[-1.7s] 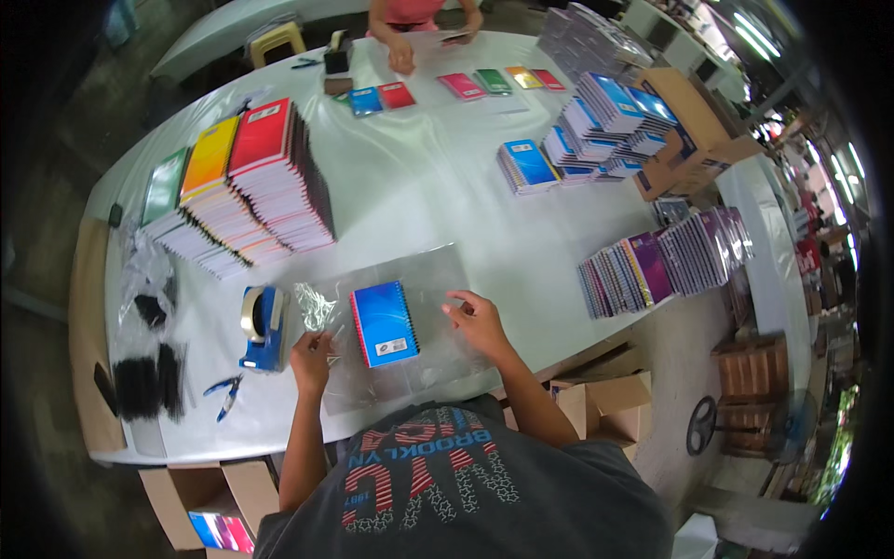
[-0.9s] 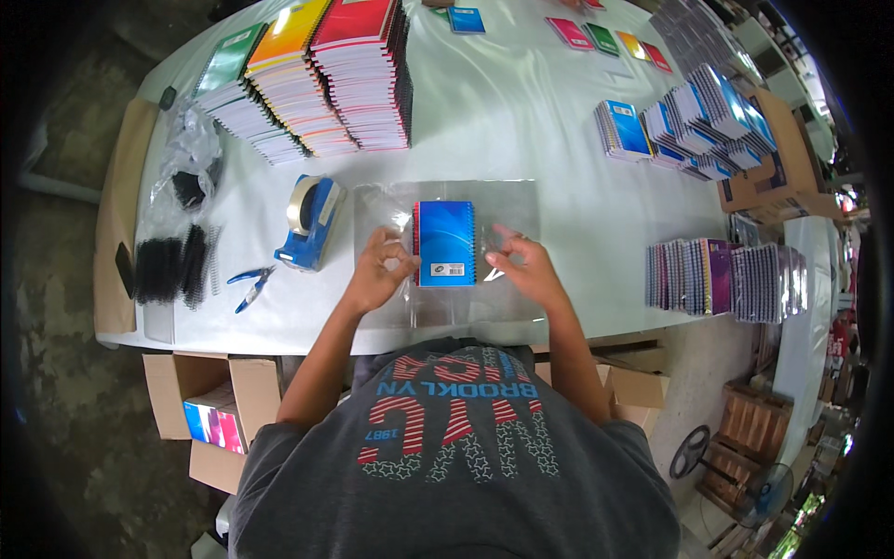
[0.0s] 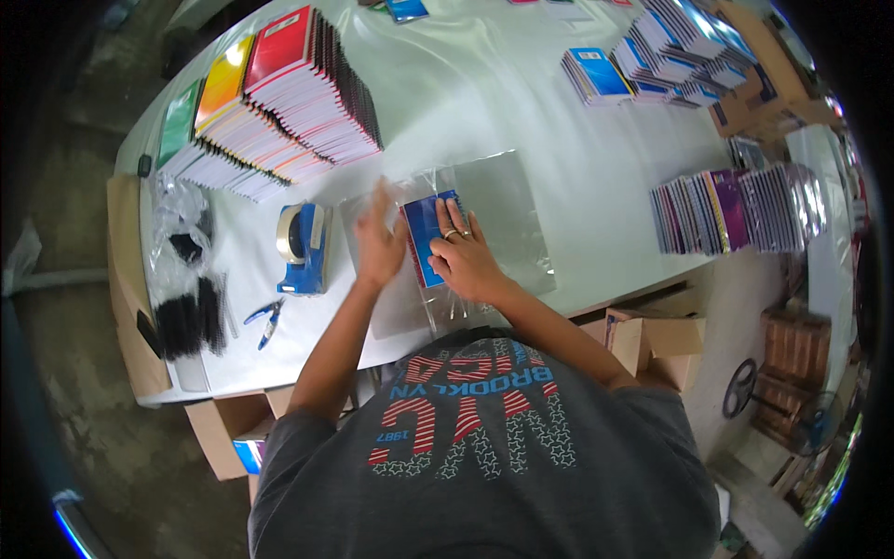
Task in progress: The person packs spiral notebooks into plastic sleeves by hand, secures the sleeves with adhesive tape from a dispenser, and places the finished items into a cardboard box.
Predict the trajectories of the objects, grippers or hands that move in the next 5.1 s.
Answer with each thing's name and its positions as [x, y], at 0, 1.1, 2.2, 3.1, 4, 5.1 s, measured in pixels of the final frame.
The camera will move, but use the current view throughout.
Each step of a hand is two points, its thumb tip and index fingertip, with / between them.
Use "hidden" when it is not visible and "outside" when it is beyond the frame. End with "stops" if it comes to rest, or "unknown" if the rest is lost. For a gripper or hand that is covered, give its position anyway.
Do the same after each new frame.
blue-covered notebook bundle with red edge: [434, 239] [438, 229] [446, 225] [436, 231] [426, 210] [433, 215]
clear plastic wrapping sheet: [434, 245] [438, 233] [444, 233] [435, 237] [425, 212] [430, 217]
left hand: [409, 218]/[391, 182] [437, 239]/[418, 200] [308, 260]/[318, 266] [438, 221]/[413, 241] [411, 227]/[389, 202] [427, 191]/[421, 185]
right hand: [434, 257]/[441, 252] [432, 247]/[440, 247] [441, 255]/[415, 209] [437, 262]/[407, 184] [429, 203]/[441, 174] [439, 236]/[424, 212]

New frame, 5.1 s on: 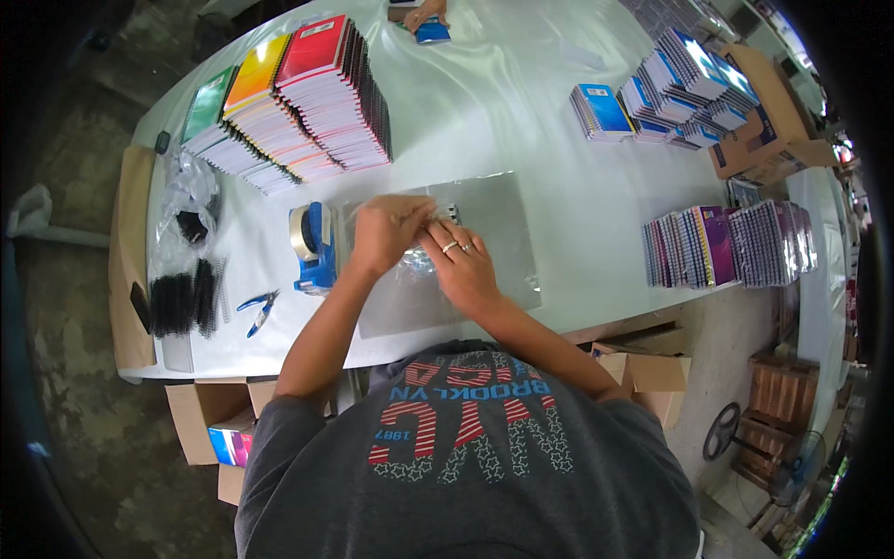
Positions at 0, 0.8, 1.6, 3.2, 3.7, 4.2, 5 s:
left hand: [430, 210]/[425, 205] [338, 266]/[318, 245] [439, 253]/[434, 226] [392, 266]/[391, 254] [305, 270]/[315, 273] [305, 252]/[324, 257] [441, 285]/[430, 295]
right hand: [435, 254]/[424, 229] [431, 258]/[432, 217] [440, 209]/[445, 201] [440, 248]/[423, 233] [436, 248]/[424, 239] [436, 246]/[430, 240] [414, 250]/[396, 211]

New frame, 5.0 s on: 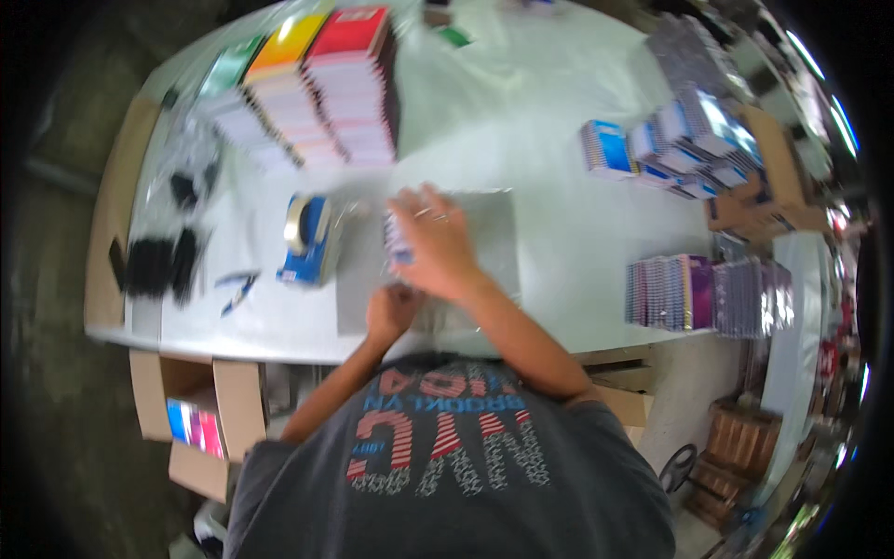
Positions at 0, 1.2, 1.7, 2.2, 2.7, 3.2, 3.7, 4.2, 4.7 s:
left hand: [422, 295]/[410, 303] [330, 208]/[313, 173] [402, 255]/[378, 222] [426, 268]/[419, 240] [404, 251]/[378, 206] [409, 218]/[413, 212] [405, 245]/[416, 232] [291, 254]/[284, 247] [281, 314]/[286, 319]
right hand: [403, 256]/[392, 215] [484, 206]/[505, 164] [421, 231]/[434, 213] [429, 224]/[433, 216] [407, 276]/[410, 242] [406, 272]/[406, 244] [417, 259]/[431, 224] [415, 259]/[415, 249] [413, 258]/[420, 252]

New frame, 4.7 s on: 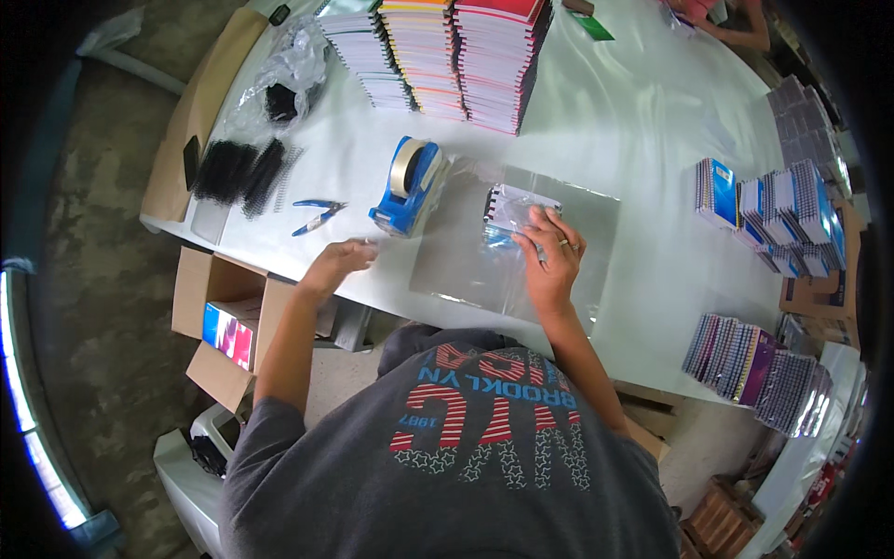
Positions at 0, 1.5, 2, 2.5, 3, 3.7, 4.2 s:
blue-covered notebook bundle with red edge: [520, 217] [699, 294] [714, 347] [705, 348] stops
blue-covered notebook bundle with yellow edge: [717, 193] [717, 193] [717, 193] [700, 190] [667, 181] [529, 255] [533, 262]
clear plastic wrapping sheet: [518, 218] [699, 294] [714, 347] [705, 348] stops
blue tape dispenser: [408, 186] [370, 157] [368, 160] [379, 161] stops
left hand: [359, 246]/[362, 254] [401, 173]/[395, 162] [399, 184]/[395, 172] [532, 174]/[524, 159] [670, 175]/[663, 165] [507, 274]/[517, 226] [521, 292]/[523, 237]
right hand: [518, 236]/[528, 234] [717, 356]/[752, 340] [730, 346]/[750, 354] [709, 198]/[714, 207] [665, 199]/[669, 201] [527, 292]/[566, 243] [517, 293]/[562, 240]

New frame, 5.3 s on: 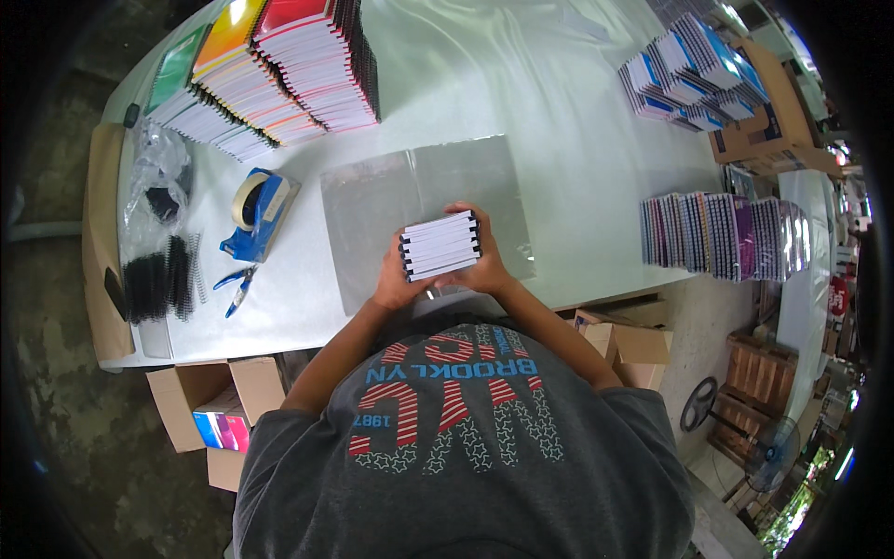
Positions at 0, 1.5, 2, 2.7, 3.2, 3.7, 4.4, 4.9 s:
blue-covered notebook bundle with yellow edge: [440, 246] [423, 241] [425, 243] [421, 207] stops
left hand: [439, 275]/[419, 229] [425, 267]/[421, 240] [423, 265]/[424, 241] [426, 235]/[413, 245] [426, 237]/[411, 246] [388, 199]/[371, 176] [391, 213]/[376, 176] [353, 227]/[319, 216]
right hand: [435, 287]/[462, 204] [431, 269]/[443, 211] [435, 263]/[439, 219] [425, 225]/[441, 237] [422, 230]/[450, 237] [445, 205]/[455, 178] [428, 219]/[447, 181] [475, 216]/[498, 192]

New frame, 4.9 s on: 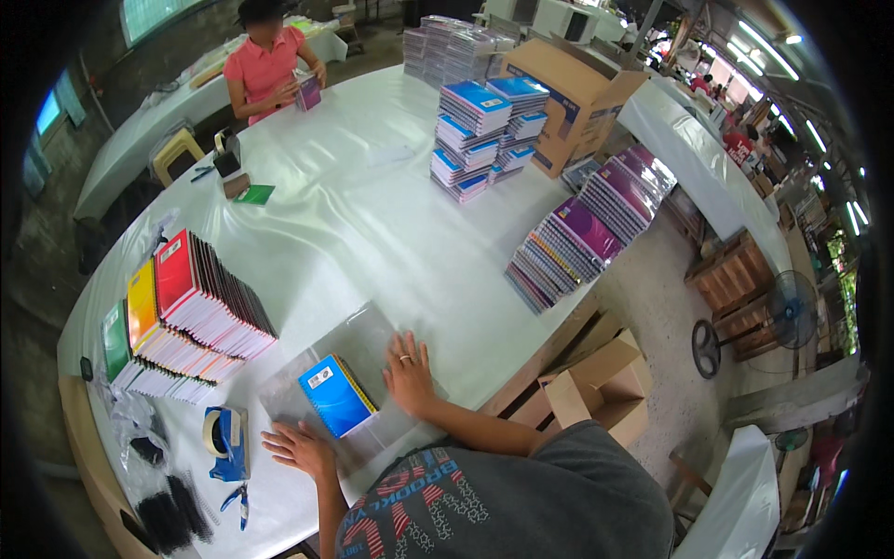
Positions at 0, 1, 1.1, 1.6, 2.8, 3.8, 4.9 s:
left hand: [302, 425]/[272, 427] [303, 425]/[279, 422] [312, 420]/[289, 412] [293, 420]/[290, 422] [282, 413]/[286, 425] [297, 415]/[291, 414] [343, 405]/[343, 410]
right hand: [385, 371]/[390, 343] [389, 370]/[383, 349] [391, 369]/[386, 342] [390, 365]/[400, 339] [401, 342]/[404, 356] [382, 343]/[384, 348] [353, 400]/[362, 405]

